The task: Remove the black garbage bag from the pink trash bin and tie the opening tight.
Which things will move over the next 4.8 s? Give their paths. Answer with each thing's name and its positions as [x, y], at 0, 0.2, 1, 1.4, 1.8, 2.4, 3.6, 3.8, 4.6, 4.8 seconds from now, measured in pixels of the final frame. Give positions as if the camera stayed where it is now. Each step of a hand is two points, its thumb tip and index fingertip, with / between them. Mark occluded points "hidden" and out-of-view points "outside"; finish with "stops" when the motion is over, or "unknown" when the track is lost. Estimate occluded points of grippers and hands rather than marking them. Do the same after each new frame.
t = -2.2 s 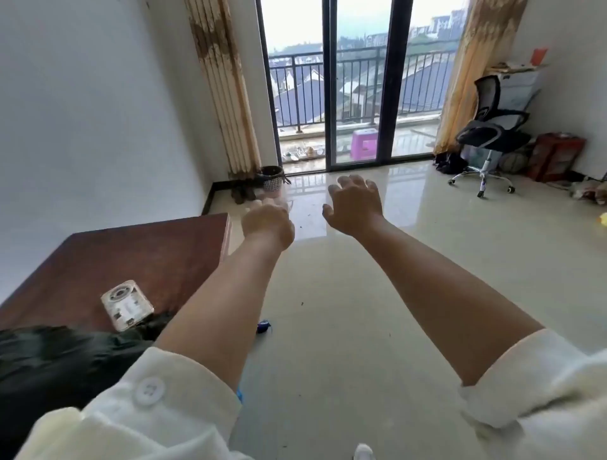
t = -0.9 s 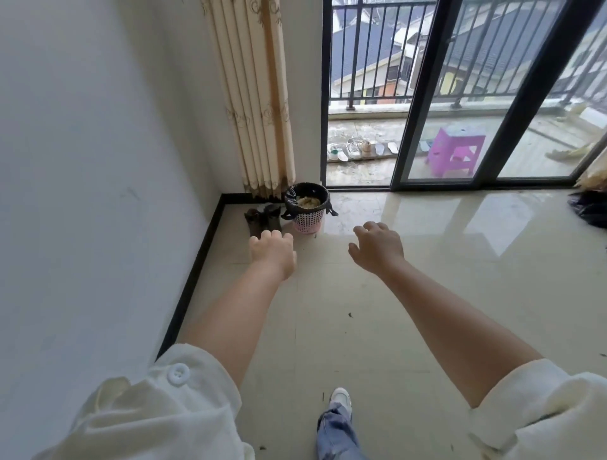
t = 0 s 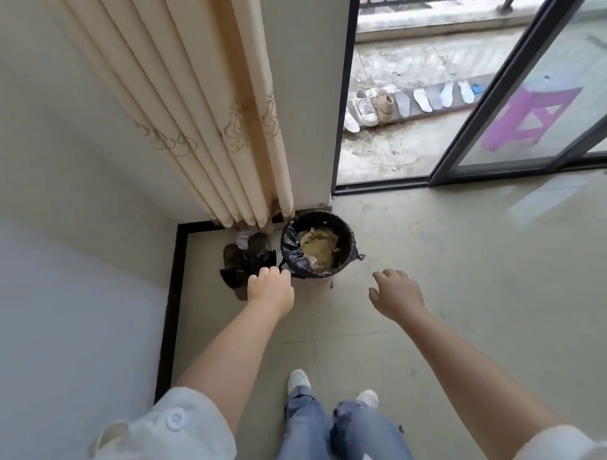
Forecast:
black garbage bag with yellow peels: [318, 245] [318, 245] [316, 247] [315, 248] [316, 245] [316, 244] [317, 248] [315, 247] [333, 224] [365, 223]
left hand: [290, 282]/[282, 273] [301, 268]/[293, 263] [309, 273]/[310, 269] [310, 257]/[307, 256] [316, 268]/[309, 261] [306, 254]/[302, 257] [294, 249]/[285, 251] [288, 248]/[284, 250] [347, 157]/[348, 163] [382, 151]/[381, 158]
right hand: [373, 284]/[378, 276] [364, 270]/[369, 266] [326, 277]/[326, 276] [325, 270]/[328, 270] [326, 251]/[326, 253] [352, 257]/[352, 247] [343, 241]/[351, 241] [348, 219]/[350, 225] [404, 153]/[395, 161] [439, 149]/[423, 160]

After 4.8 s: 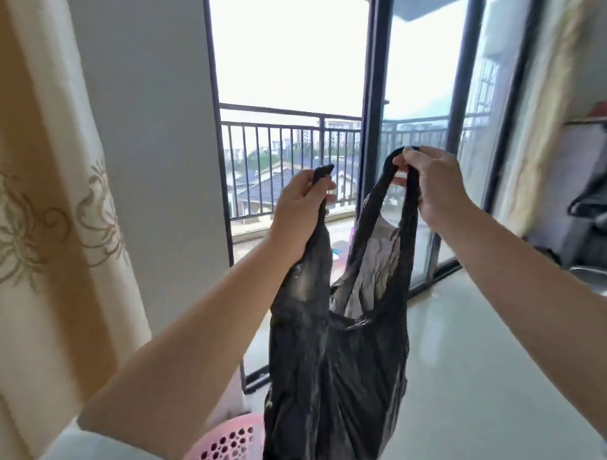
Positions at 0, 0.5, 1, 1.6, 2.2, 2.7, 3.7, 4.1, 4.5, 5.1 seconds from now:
black garbage bag with yellow peels: [340, 360] [434, 455] outside outside outside outside outside outside outside outside
left hand: [325, 181]/[333, 178] [392, 318]/[402, 324] outside/[393, 450] [372, 457]/outside outside outside outside outside outside outside
right hand: [399, 153]/[394, 160] [464, 300]/[466, 321] [463, 447]/[448, 389] [444, 441]/[436, 454] outside outside outside outside outside outside

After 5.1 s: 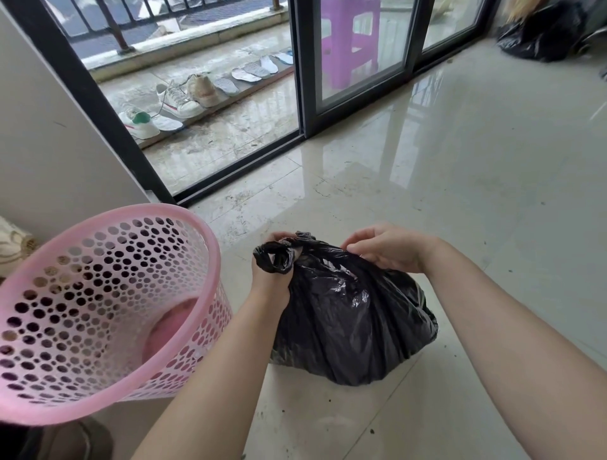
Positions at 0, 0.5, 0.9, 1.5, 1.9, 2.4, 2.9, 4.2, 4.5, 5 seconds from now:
black garbage bag with yellow peels: [351, 318] [359, 330] [358, 333] [365, 322] [358, 325] [374, 323] [368, 325] [341, 337] [335, 339] [337, 342]
left hand: [300, 249]/[297, 239] [304, 249]/[310, 241] [320, 262]/[325, 254] [275, 195]/[298, 225] [279, 239]/[269, 271] [300, 266]/[287, 304] [313, 282]/[290, 312] [341, 276]/[327, 282] [344, 297]/[303, 283] [343, 282]/[327, 302]
right hand: [345, 254]/[339, 254] [338, 277]/[328, 265] [350, 265]/[343, 249] [418, 180]/[410, 183] [367, 261]/[404, 281] [413, 266]/[425, 278] [397, 299]/[412, 297] [385, 261]/[376, 264] [399, 221]/[384, 238] [385, 279]/[360, 253]

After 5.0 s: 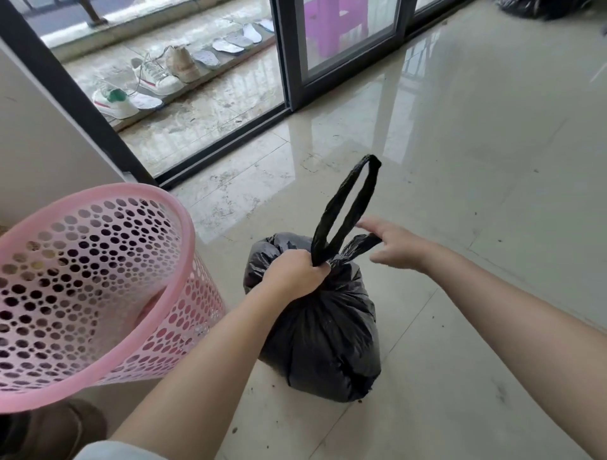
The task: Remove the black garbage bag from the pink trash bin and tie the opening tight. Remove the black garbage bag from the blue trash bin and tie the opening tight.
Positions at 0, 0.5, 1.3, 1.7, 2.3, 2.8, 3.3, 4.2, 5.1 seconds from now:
black garbage bag with yellow peels: [321, 318] [333, 306] [335, 299] [358, 328] [359, 337] [359, 346] [359, 354] [350, 349] [356, 353]
left hand: [326, 257]/[309, 278] [302, 251]/[315, 253] [316, 285]/[308, 261] [323, 292]/[317, 275] [312, 266]/[320, 261] [320, 282]/[323, 269] [323, 294]/[326, 286] [295, 261]/[297, 276] [303, 273]/[303, 273]
right hand: [369, 253]/[344, 228] [322, 241]/[349, 254] [343, 250]/[323, 241] [351, 273]/[329, 282] [351, 272]/[341, 289] [358, 296]/[356, 302] [342, 288]/[322, 281] [360, 292]/[372, 289] [383, 281]/[379, 282]

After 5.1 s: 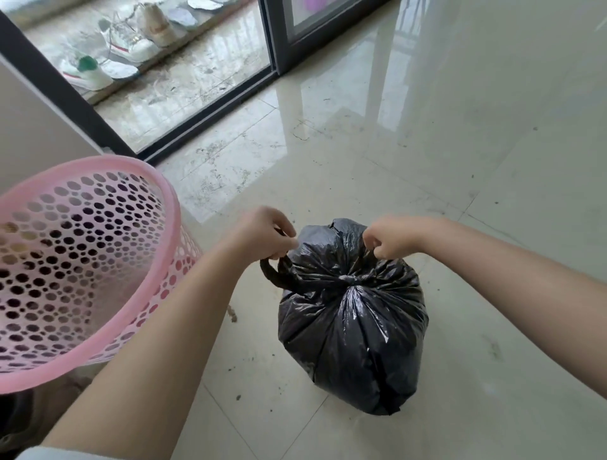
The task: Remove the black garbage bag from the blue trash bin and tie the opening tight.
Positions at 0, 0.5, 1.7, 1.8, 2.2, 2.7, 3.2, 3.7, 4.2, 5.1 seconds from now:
black garbage bag with yellow peels: [353, 318] [360, 297] hidden hidden hidden hidden hidden outside outside outside
left hand: [296, 241]/[296, 241] [306, 100]/[319, 130] unknown
right hand: [378, 247]/[375, 248] [503, 155]/[482, 142] unknown

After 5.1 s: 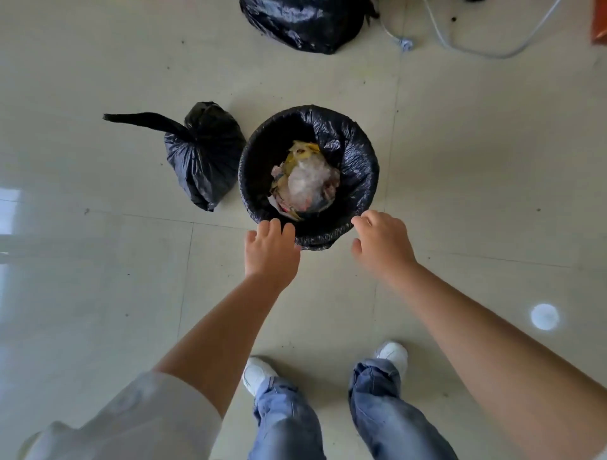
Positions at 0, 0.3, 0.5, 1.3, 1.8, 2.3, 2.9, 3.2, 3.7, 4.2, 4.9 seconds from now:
black garbage bag with plastic and paper scraps: [309, 176] [309, 176] [309, 182] [306, 178] [309, 164] [314, 169] [309, 175] [310, 170] [309, 170] [312, 174] [288, 155]
left hand: [296, 239]/[285, 227] [306, 246]/[297, 233] [304, 244]/[300, 239] [270, 205]/[269, 201] [286, 214]/[286, 203] [257, 206]/[265, 198] [238, 215]/[234, 203] [220, 204]/[218, 197] [230, 179]/[246, 166] [232, 202]/[237, 214] [87, 126]/[101, 115]
right hand: [365, 246]/[362, 239] [325, 251]/[331, 244] [327, 241]/[330, 234] [320, 222]/[318, 202] [366, 193]/[367, 184] [359, 195]/[362, 173] [397, 127]/[383, 135] [377, 157]/[378, 166] [393, 122]/[382, 103] [369, 122]/[379, 141] outside/[352, 6]

